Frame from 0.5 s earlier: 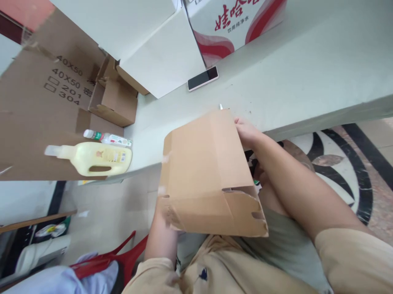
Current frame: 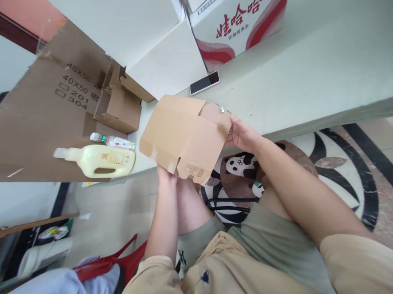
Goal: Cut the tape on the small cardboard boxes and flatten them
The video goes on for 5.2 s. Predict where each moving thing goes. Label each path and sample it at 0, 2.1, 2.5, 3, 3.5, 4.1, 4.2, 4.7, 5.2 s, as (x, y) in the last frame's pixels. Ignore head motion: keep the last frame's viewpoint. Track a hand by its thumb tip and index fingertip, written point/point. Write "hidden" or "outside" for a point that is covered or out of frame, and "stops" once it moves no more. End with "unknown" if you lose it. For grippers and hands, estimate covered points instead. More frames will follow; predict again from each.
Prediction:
small brown cardboard box: (119, 107) (119, 107) (119, 107) (119, 107) (119, 107) (152, 108) (172, 112) (205, 133) (205, 133)
white-handled utility knife: hidden (226, 124) (226, 124) (193, 110) (111, 115) (139, 107) (151, 109) (203, 114) (219, 116)
left hand: (165, 149)/(170, 147) (164, 117)/(172, 120) (160, 126)/(166, 129) (155, 137)/(154, 135) (143, 142)/(146, 136) (124, 155)/(125, 153) (122, 151)/(125, 148) (149, 136)/(155, 129) (163, 127)/(158, 124)
right hand: (225, 115)/(216, 125) (297, 33)/(285, 62) (228, 121)/(236, 115) (196, 115)/(197, 114) (118, 122)/(109, 112) (145, 111)/(143, 109) (156, 111)/(152, 113) (195, 121)/(198, 116) (207, 120)/(212, 123)

